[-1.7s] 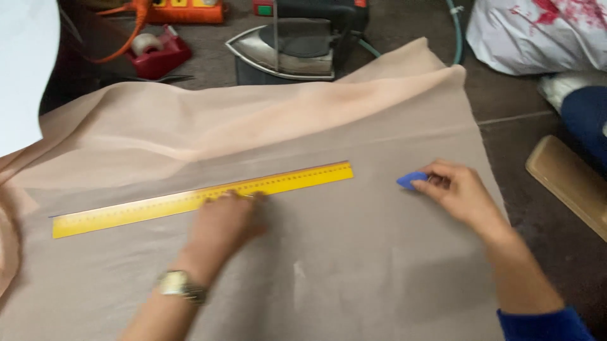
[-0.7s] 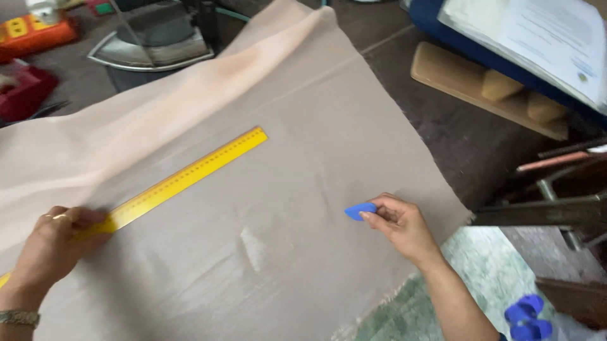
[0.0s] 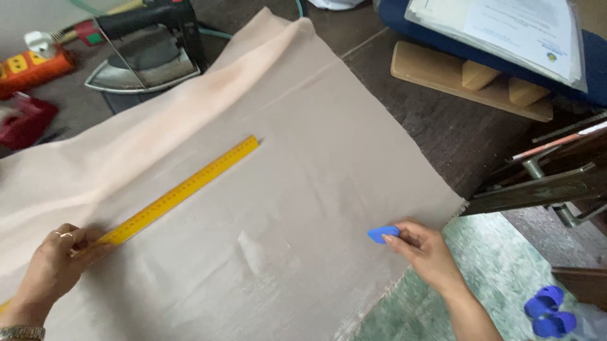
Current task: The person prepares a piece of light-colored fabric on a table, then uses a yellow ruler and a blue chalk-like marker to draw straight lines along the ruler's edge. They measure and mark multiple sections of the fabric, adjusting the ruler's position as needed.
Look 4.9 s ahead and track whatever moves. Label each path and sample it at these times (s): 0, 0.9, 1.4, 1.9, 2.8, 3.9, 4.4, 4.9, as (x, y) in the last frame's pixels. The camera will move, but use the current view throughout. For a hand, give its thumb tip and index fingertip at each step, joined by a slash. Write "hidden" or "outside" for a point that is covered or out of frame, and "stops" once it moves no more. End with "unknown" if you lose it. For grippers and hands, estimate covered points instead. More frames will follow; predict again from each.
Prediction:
yellow ruler: (128, 229) (351, 197) (384, 161) (396, 141) (396, 146) (397, 145) (397, 149) (398, 156)
blue tailor's chalk: (383, 234) (474, 253) (472, 238) (466, 224) stops
left hand: (107, 248)/(105, 242) (350, 193)/(334, 193) (387, 159)/(361, 146) (389, 131)/(385, 118) (381, 142)/(381, 126) (384, 140)/(383, 125) (384, 143)/(384, 125) (374, 138)/(379, 123)
right hand: (387, 237)/(385, 235) (478, 256)/(468, 250) (475, 239)/(465, 236) (470, 225)/(464, 225) (470, 224)/(464, 225) (471, 222)/(465, 224) (469, 223)/(466, 226) (467, 225)/(464, 229)

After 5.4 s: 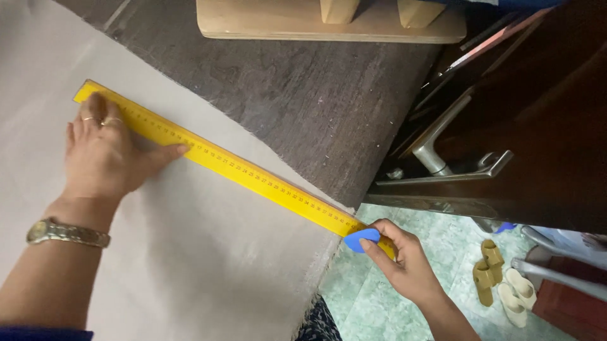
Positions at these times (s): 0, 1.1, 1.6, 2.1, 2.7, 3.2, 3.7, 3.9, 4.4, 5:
yellow ruler: (235, 170) (249, 164) (228, 155) (216, 150) (218, 151) (236, 159) (264, 171) (256, 170) (232, 176) (11, 294)
blue tailor's chalk: (361, 240) (240, 139) (67, 68) (60, 80) (67, 86) (85, 49) (355, 212) (363, 229) (371, 220) (227, 141)
left hand: (186, 152)/(113, 110) (192, 139)/(136, 104) (194, 138)/(136, 99) (186, 137)/(132, 99) (186, 136)/(132, 99) (183, 129)/(135, 100) (192, 134)/(130, 93) (191, 131)/(133, 96) (100, 125)/(8, 93) outside
right hand: (363, 242)/(362, 242) (247, 148)/(245, 134) (72, 69)/(59, 63) (66, 81)/(60, 80) (70, 86)/(65, 85) (92, 54)/(85, 45) (357, 217)/(356, 208) (363, 231)/(360, 228) (372, 223)/(370, 216) (228, 145)/(231, 144)

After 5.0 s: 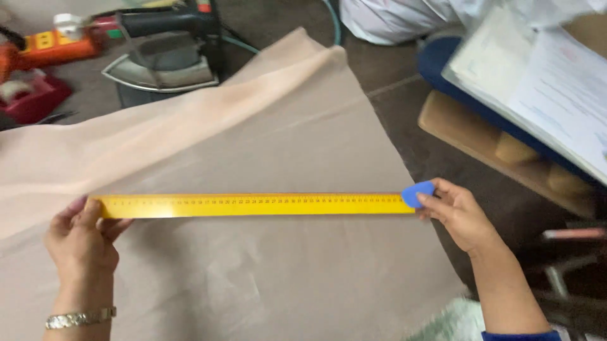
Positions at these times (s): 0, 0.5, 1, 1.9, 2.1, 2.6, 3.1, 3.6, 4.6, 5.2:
yellow ruler: (256, 205) (274, 164) (282, 161) (285, 162) (286, 162) (283, 163) (278, 164) (279, 164) (279, 164) (287, 156)
blue tailor's chalk: (417, 194) (404, 117) (404, 113) (407, 116) (408, 116) (407, 117) (406, 117) (406, 118) (406, 119) (379, 107)
left hand: (93, 199)/(84, 203) (147, 216)/(142, 216) (158, 215)/(157, 218) (160, 211)/(160, 221) (161, 210)/(161, 220) (160, 211)/(159, 220) (160, 210)/(158, 221) (160, 208)/(158, 221) (160, 210)/(158, 221) (196, 198)/(195, 198)
right hand: (418, 197)/(417, 197) (402, 118)/(406, 115) (403, 114)/(406, 112) (407, 117)/(410, 114) (409, 118)/(412, 115) (407, 117)/(410, 116) (406, 117)/(407, 114) (407, 118)/(408, 115) (405, 119)/(406, 116) (378, 110)/(380, 102)

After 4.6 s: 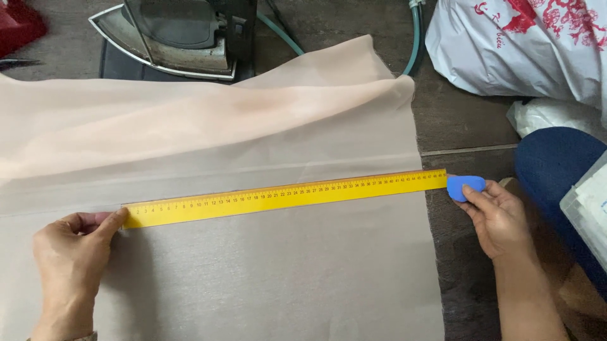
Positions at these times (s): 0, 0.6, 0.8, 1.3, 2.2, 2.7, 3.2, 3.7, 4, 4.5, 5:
yellow ruler: (288, 196) (299, 195) (291, 196) (288, 193) (289, 192) (287, 193) (289, 192) (292, 192) (296, 192) (291, 206) (291, 255)
blue tailor's chalk: (466, 188) (440, 167) (327, 163) (248, 176) (411, 158) (387, 164) (393, 161) (437, 157) (429, 158) (380, 211) (363, 282)
left hand: (124, 210)/(118, 222) (172, 210)/(172, 207) (260, 219)/(265, 202) (294, 213)/(280, 200) (321, 242)/(317, 186) (375, 214)/(381, 186) (379, 207)/(388, 185) (375, 211)/(389, 185) (353, 196)/(353, 192) (280, 209)/(272, 194) (238, 265)/(235, 229)
right hand: (465, 189)/(467, 183) (438, 171)/(444, 161) (327, 170)/(332, 153) (253, 178)/(248, 172) (416, 159)/(408, 151) (394, 165)/(384, 159) (399, 160)/(388, 155) (446, 157)/(436, 148) (435, 161)/(427, 153) (386, 216)/(381, 209) (367, 287)/(365, 280)

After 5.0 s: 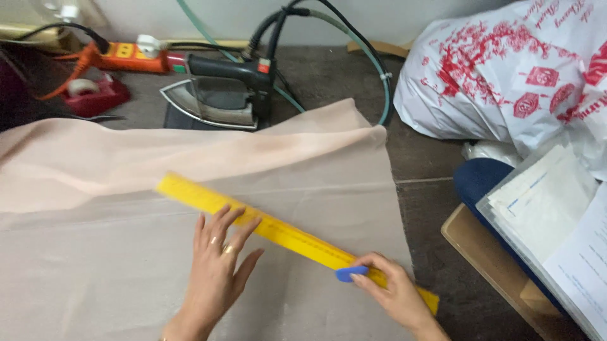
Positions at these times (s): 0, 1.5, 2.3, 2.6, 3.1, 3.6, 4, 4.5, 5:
yellow ruler: (296, 241) (434, 208) hidden hidden (436, 230) stops
blue tailor's chalk: (351, 274) (460, 255) outside outside outside outside outside (119, 90) (146, 102)
sheer peach fabric: (171, 246) (171, 246) (171, 246) (171, 246) (171, 246) (171, 246) (171, 246) (226, 233) (266, 267)
round brown chalk tub: hidden outside outside outside outside outside outside (117, 82) (148, 98)
left hand: (258, 250)/(258, 220) outside outside outside outside unknown
right hand: (354, 276)/(353, 272) (449, 253)/(460, 258) outside outside outside (127, 273)/(130, 275) (211, 252)/(212, 253) (195, 192)/(193, 191) (293, 230)/(292, 233)

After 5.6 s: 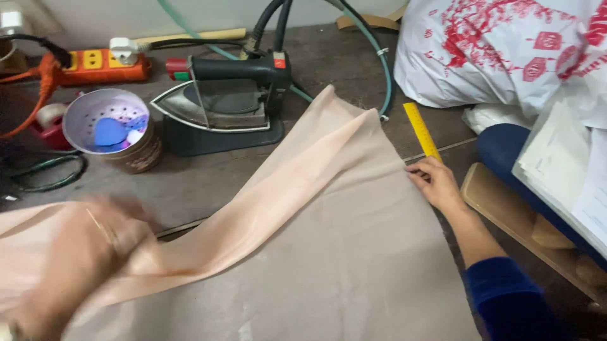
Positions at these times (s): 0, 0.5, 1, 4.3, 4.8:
sheer peach fabric: (285, 265) (218, 297) (184, 304) outside hidden
left hand: (120, 206)/(115, 203) (41, 296)/(49, 268) outside unknown
right hand: (410, 175)/(406, 170) (409, 171)/(410, 167) (423, 160)/(423, 165) outside unknown

